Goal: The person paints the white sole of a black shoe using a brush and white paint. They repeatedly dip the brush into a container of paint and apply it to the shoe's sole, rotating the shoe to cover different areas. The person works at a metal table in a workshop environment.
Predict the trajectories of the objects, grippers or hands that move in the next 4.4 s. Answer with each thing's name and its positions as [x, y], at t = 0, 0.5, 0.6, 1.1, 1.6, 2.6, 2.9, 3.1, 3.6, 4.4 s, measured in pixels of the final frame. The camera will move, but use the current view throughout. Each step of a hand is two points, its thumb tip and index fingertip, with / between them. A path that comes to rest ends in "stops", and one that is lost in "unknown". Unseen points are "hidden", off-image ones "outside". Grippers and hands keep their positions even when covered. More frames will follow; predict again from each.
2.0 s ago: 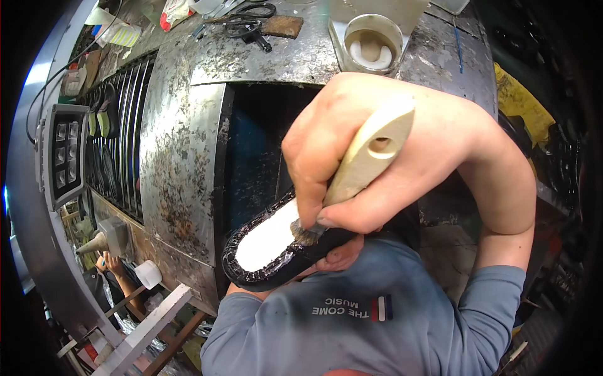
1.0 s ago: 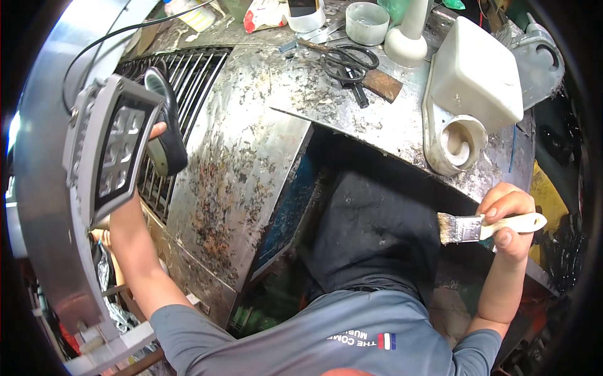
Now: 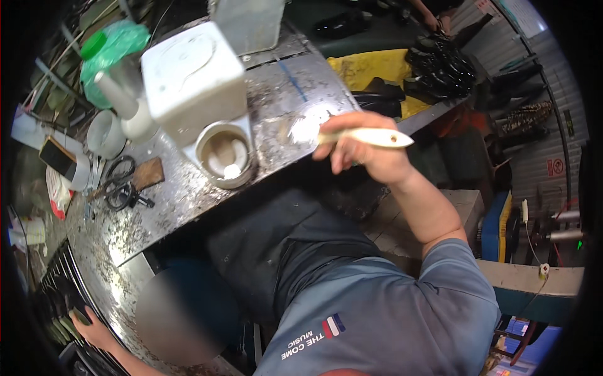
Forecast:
wooden-handled paintbrush: [347, 135] [353, 81] [346, 82] [441, 65] [444, 96] [262, 129] [269, 133] [263, 145] [301, 243] [337, 283]
black shoe with white sole: [381, 94] [381, 94] [381, 94] [406, 70] [347, 218] [255, 308] [235, 324] [257, 339] [246, 317] [237, 314]
left hand: [82, 307]/[71, 311] [131, 320]/[114, 317] [143, 323]/[126, 318] [172, 308]/[160, 301] [319, 302]/[269, 214] [287, 345]/[257, 299] [289, 332]/[244, 305] [267, 304]/[234, 283] [266, 345]/[284, 351] [237, 337]/[238, 334]
right hand: [340, 145]/[320, 128] [349, 98]/[352, 81] [346, 88]/[346, 80] [425, 59]/[437, 56] [424, 160]/[421, 73] [240, 142]/[240, 133] [247, 147]/[243, 137] [247, 153]/[242, 143] [300, 261]/[276, 247] [325, 302]/[312, 296]

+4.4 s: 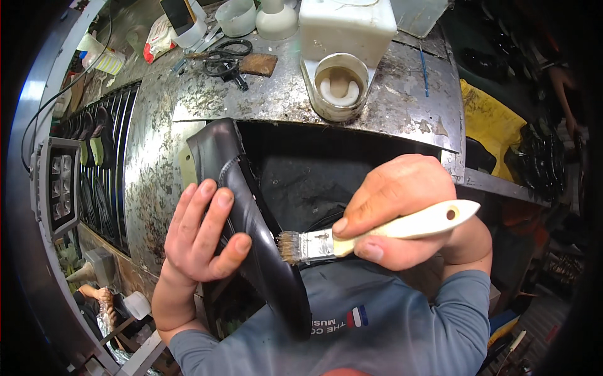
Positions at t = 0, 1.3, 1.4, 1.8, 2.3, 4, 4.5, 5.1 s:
wooden-handled paintbrush: [377, 235] [376, 263] [372, 251] [359, 208] [348, 215] [386, 97] [348, 218] [397, 276]
black shoe with white sole: [250, 221] [254, 208] [255, 208] [263, 210] [266, 225] [246, 221] [246, 227] [258, 230]
left hand: [237, 233]/[245, 223] [277, 253]/[256, 190] [282, 263]/[265, 208] [282, 291]/[279, 226] [244, 262]/[279, 214] [210, 239]/[241, 199] [219, 243]/[249, 198] [201, 216]/[244, 190]
right hand: [351, 247]/[347, 229] [361, 283]/[338, 249] [359, 269]/[328, 228] [333, 217]/[300, 182] [317, 222]/[312, 208] [365, 111]/[362, 95] [308, 235]/[304, 216] [360, 290]/[355, 278]

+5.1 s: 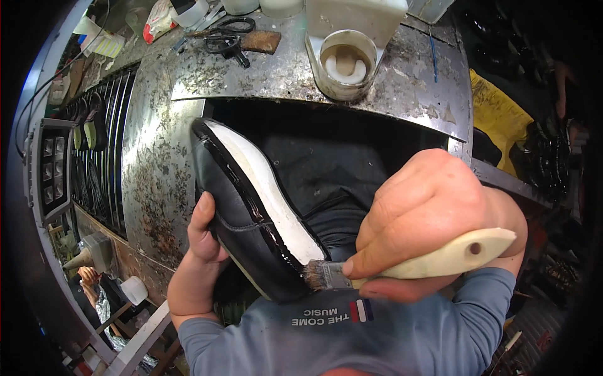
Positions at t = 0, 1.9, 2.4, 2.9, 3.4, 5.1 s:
wooden-handled paintbrush: [405, 265] [374, 156] [419, 126] [402, 135] [431, 139] [369, 148]
black shoe with white sole: [256, 211] [231, 240] [119, 189] [112, 135] [111, 115] [99, 124]
black shoe with white sole: [485, 148] [485, 148] [485, 148] [485, 148] [485, 148] [273, 134]
left hand: [196, 195]/[242, 168] [223, 200]/[275, 177] [136, 183]/[129, 166] [113, 140]/[98, 137] [112, 121]/[99, 123] [282, 154]/[296, 124]
right hand: [365, 279]/[360, 266] [380, 187]/[349, 158] [429, 140]/[404, 120] [405, 147]/[386, 124] [414, 146]/[413, 120] [327, 192]/[362, 124]

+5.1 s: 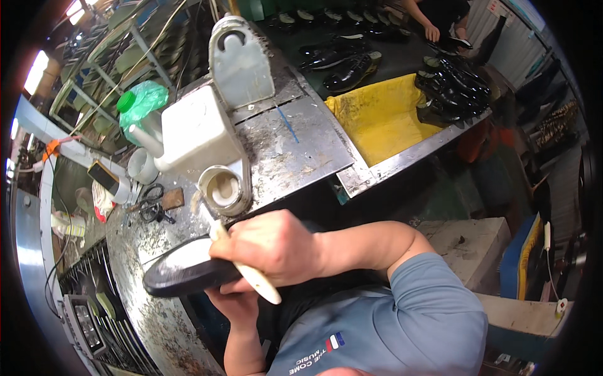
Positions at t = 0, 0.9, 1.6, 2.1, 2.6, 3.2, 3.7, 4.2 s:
wooden-handled paintbrush: [234, 252] [237, 176] [245, 183] [243, 265] [234, 267] [267, 303] [270, 314] [237, 315]
black shoe with white sole: [203, 265] [234, 319] [201, 330] [191, 316] [191, 313] [181, 311] [185, 311] [200, 313]
left hand: [211, 275]/[220, 248] [249, 353]/[245, 301] [210, 322]/[186, 314] [219, 339]/[216, 338] [224, 345]/[221, 339] [193, 317]/[188, 315] [182, 305]/[167, 294] [222, 310]/[189, 290]
right hand: [231, 287]/[214, 246] [228, 182]/[225, 175] [235, 189]/[231, 179] [240, 278]/[225, 266] [226, 280]/[216, 269] [263, 319]/[248, 311] [272, 329]/[253, 321] [241, 324]/[220, 318]

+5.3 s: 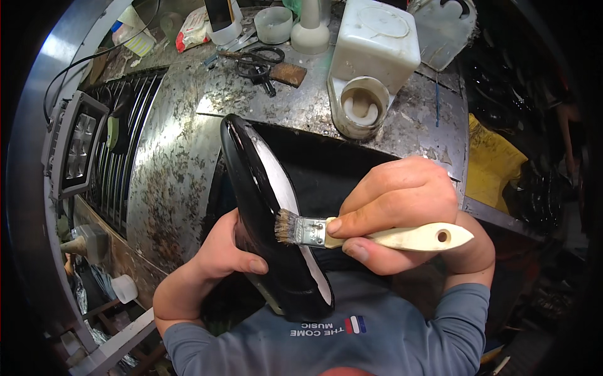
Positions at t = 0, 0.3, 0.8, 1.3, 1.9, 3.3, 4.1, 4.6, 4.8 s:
wooden-handled paintbrush: [372, 235] [365, 247] [413, 120] [406, 113] [366, 224] [366, 246] [339, 212] [381, 184] [392, 182]
black shoe with white sole: [271, 218] [269, 225] [270, 228] [264, 229] [274, 223] [269, 260] [266, 265] [242, 223] [187, 195]
left hand: [268, 270]/[281, 206] [247, 249]/[279, 206] [224, 233]/[261, 206] [220, 229]/[254, 204] [232, 228]/[264, 203] [294, 205]/[342, 218] [320, 245]/[347, 261] [202, 229]/[240, 196] [180, 207]/[184, 180]
right hand: [351, 239]/[337, 227] [344, 253]/[336, 242] [397, 120]/[396, 107] [389, 110]/[392, 103] [334, 236]/[333, 216] [328, 262]/[318, 260] [329, 247]/[316, 240] [391, 205]/[369, 180] [402, 199]/[382, 177]

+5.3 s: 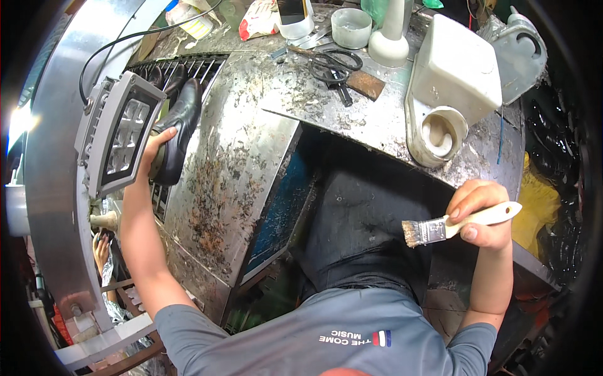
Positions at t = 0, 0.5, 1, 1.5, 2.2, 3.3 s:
wooden-handled paintbrush: [460, 223] [453, 214] [470, 206] [483, 167] [476, 159] [476, 159]
black shoe with white sole: [179, 130] [194, 96] [191, 95] [186, 108] [186, 108] hidden
left hand: [171, 131]/[162, 121] [196, 98]/[176, 94] [193, 123]/[175, 114] [256, 184]/[242, 163] [260, 179]/[255, 163] [435, 251]/[449, 248]
right hand: [463, 238]/[453, 217] [449, 223]/[444, 207] [471, 213]/[465, 197] [479, 161]/[483, 146] [507, 217]/[527, 215] [489, 205]/[516, 202]

